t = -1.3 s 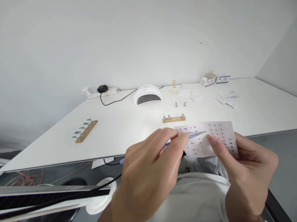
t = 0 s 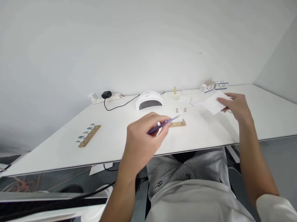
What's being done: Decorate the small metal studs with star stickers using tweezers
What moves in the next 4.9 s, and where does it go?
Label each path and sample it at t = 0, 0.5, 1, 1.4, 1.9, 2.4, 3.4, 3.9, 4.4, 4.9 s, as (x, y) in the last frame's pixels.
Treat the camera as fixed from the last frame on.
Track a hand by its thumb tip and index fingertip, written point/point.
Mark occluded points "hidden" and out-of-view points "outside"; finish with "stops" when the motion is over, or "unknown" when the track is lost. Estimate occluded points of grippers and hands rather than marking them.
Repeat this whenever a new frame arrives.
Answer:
purple tweezers: (163, 125) (164, 94) (155, 102) (156, 103) (156, 103) (157, 104) (159, 105) (165, 108) stops
star sticker sheet: (214, 102) (212, 111) stops
small metal stud: (185, 110) (185, 110) (185, 110) (185, 110) (185, 110) (185, 110) (184, 109) (180, 111) (180, 112) (180, 113)
left hand: (168, 123)/(172, 123) (170, 95)/(168, 96) (159, 101)/(158, 103) (158, 102)/(159, 103) (159, 102)/(160, 104) (159, 103)/(160, 105) (162, 104)/(162, 105) (173, 108)/(173, 110) (173, 109)/(174, 112) (175, 111)/(174, 113)
right hand: (219, 99)/(218, 98) (212, 105)/(212, 102) (195, 111)/(193, 109) (189, 113)/(189, 110) (184, 112)/(186, 110) (185, 111)/(186, 111) (184, 111)/(184, 110) (182, 113)/(180, 113) (181, 114)/(180, 113) (181, 115)/(179, 114)

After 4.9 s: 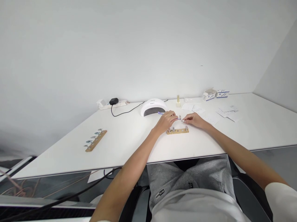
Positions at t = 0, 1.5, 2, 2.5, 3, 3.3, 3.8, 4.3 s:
purple tweezers: (170, 116) (170, 117) (170, 116) (170, 117) (169, 116) (168, 115) (167, 108) (168, 110)
left hand: (178, 118)/(178, 120) (179, 118)/(178, 120) (178, 118)/(178, 120) (178, 118)/(178, 120) (178, 118)/(176, 120) (178, 118)/(176, 121) (169, 107)/(171, 108) (170, 106)/(168, 107)

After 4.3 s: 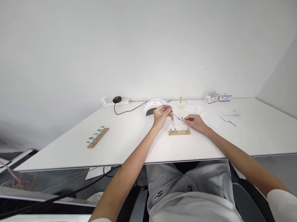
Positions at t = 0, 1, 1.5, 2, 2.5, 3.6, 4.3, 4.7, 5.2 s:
purple tweezers: (170, 111) (174, 114) (174, 113) (175, 114) (175, 114) (169, 109) (172, 104) (177, 110) (177, 109)
left hand: (173, 107)/(170, 108) (178, 110)/(174, 112) (178, 110)/(175, 113) (180, 111)/(176, 114) (179, 111)/(175, 114) (172, 106)/(170, 109) (177, 103)/(174, 105) (182, 107)/(179, 109) (180, 106)/(177, 108)

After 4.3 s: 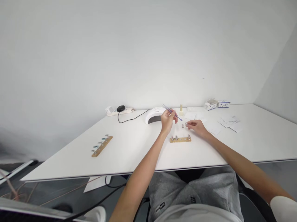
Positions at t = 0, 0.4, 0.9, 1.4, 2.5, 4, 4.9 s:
purple tweezers: (173, 112) (178, 117) stops
left hand: (177, 111)/(175, 113) (182, 114)/(179, 116) (181, 113)/(178, 116) (182, 114)/(179, 116) (183, 115)/(180, 116) (182, 115)/(179, 116) (184, 117)/(182, 118)

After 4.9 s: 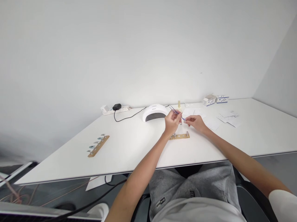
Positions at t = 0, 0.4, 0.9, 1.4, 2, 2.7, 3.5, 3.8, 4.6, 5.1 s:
purple tweezers: (177, 113) (167, 108) (161, 108) (163, 109) (164, 109) (165, 109) (171, 111) (172, 112) (173, 111) (178, 112)
small metal stud: (185, 121) (186, 117) (183, 118) (189, 118) (189, 125) stops
glossy white sticker sheet: (199, 112) (199, 112) (199, 112) (199, 112) (199, 112) (199, 112) (199, 112) (203, 113) (193, 106) (188, 108)
left hand: (182, 113)/(180, 115) (172, 107)/(170, 110) (166, 105)/(163, 108) (167, 105)/(165, 109) (169, 107)/(166, 110) (170, 107)/(168, 110) (174, 113)/(174, 114) (175, 114)/(175, 115) (175, 112)/(178, 110) (177, 113)/(178, 112)
right hand: (184, 122)/(186, 122) (186, 119)/(187, 119) (184, 121)/(184, 120) (188, 119)/(189, 119) (189, 127)/(189, 125) (192, 127)/(189, 121) (198, 116)/(204, 114) (203, 118)/(207, 114) (193, 110)/(193, 107) (189, 111)/(189, 110)

